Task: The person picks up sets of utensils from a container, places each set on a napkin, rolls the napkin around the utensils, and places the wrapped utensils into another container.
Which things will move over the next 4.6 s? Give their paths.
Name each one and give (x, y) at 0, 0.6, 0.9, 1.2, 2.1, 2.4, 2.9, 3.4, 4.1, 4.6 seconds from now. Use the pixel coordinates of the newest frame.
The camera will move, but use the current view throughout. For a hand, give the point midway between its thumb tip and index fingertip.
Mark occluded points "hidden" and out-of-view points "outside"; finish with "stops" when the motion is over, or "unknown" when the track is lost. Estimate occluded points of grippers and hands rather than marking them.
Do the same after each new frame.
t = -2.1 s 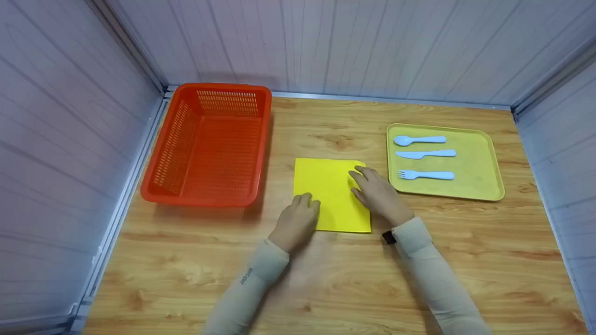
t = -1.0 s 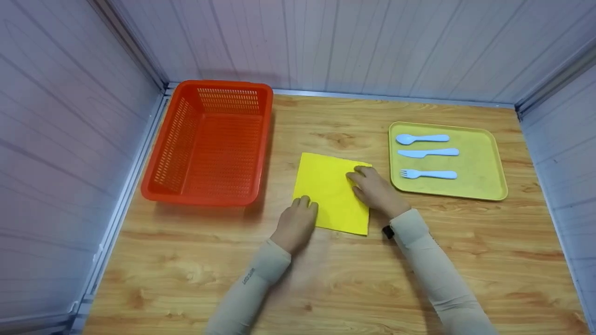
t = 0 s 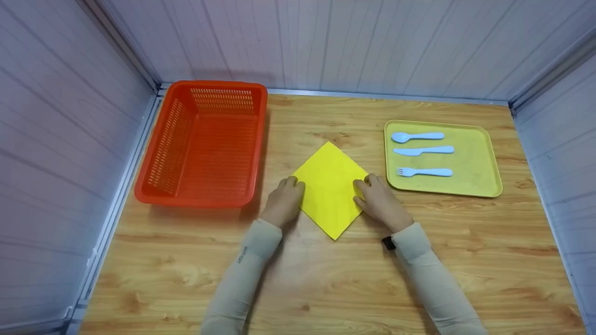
light blue plastic fork: (425, 172) (425, 172) (425, 172) (425, 172) (425, 172) (425, 172) (423, 172) (420, 169) (361, 159) (336, 166)
left hand: (293, 191) (294, 190) (293, 189) (294, 189) (353, 184) (383, 187) (386, 189) (383, 188) (317, 183) (309, 190)
right hand: (352, 189) (351, 189) (351, 190) (351, 190) (384, 174) (412, 168) (418, 169) (413, 166) (361, 164) (333, 164)

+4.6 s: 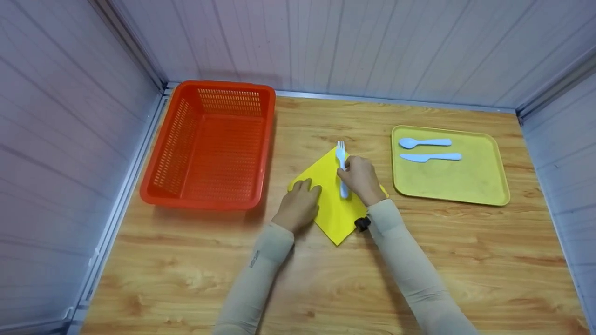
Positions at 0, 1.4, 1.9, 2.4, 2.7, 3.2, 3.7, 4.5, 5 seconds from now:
light blue plastic fork: (343, 170) (329, 169) stops
light blue plastic knife: (431, 157) (431, 157) (431, 157) (431, 157) (431, 157) (431, 157) (431, 158) (400, 161) (361, 170)
left hand: (315, 194) (314, 196) (322, 193) (356, 192) (378, 193) (397, 195) (397, 196) (360, 189) (325, 187)
right hand: (340, 168) (326, 170) (333, 166) (378, 160) (411, 158) (430, 155) (431, 157) (401, 165) (359, 172)

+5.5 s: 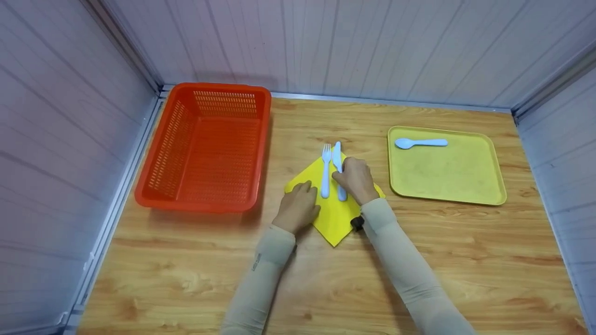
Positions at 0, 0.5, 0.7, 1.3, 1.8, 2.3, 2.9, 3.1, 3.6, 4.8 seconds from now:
light blue plastic spoon: (421, 142) (421, 142) (421, 142) (421, 142) (421, 142) (421, 142) (422, 142) (421, 143) (420, 146) (347, 170)
left hand: (314, 195) (313, 196) (313, 196) (313, 197) (313, 197) (331, 190) (394, 196) (396, 198) (394, 198) (314, 195)
right hand: (338, 174) (337, 171) (335, 170) (332, 170) (333, 169) (357, 156) (414, 144) (414, 144) (418, 144) (345, 166)

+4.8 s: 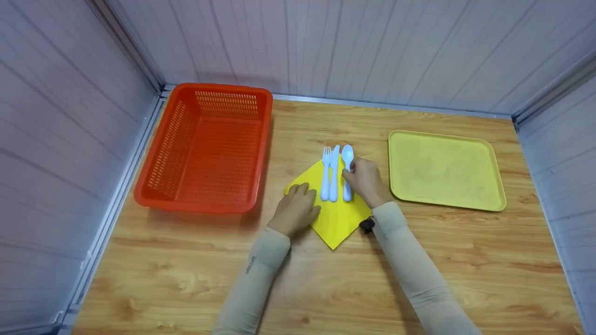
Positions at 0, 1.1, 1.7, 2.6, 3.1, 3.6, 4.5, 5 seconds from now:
yellow paper napkin: (334, 197) (334, 197) (334, 197) (335, 197) (335, 196) (334, 189) stops
left hand: (314, 197) (311, 200) (310, 213) (306, 219) (307, 214) (308, 203) (303, 185) (299, 181)
right hand: (345, 168) (339, 170) (347, 195) (349, 218) (349, 209) (356, 208) (358, 193) (357, 191)

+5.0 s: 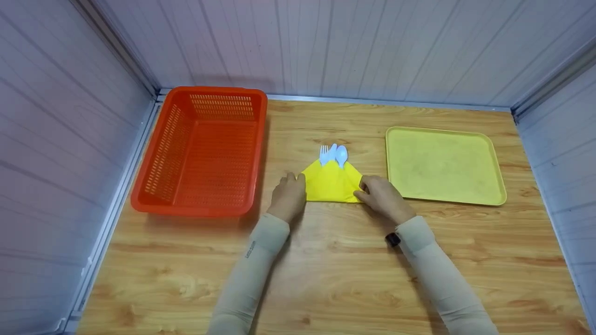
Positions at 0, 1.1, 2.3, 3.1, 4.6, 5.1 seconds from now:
left hand: (297, 182) (339, 195) unknown
right hand: (356, 190) (343, 188) (353, 183) (357, 196) (341, 182) (336, 185)

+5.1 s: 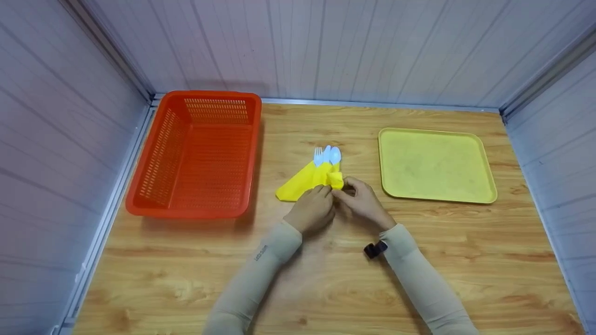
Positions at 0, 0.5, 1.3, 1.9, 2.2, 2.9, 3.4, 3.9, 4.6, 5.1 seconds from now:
left hand: (330, 199) (326, 201) (319, 205) (315, 208) (313, 207) (300, 199) (284, 190) (297, 185) (307, 190) (315, 191)
right hand: (330, 185) (332, 184) (323, 192) (321, 191) (319, 189) (313, 191) (312, 191) (312, 191) (317, 188) (318, 181)

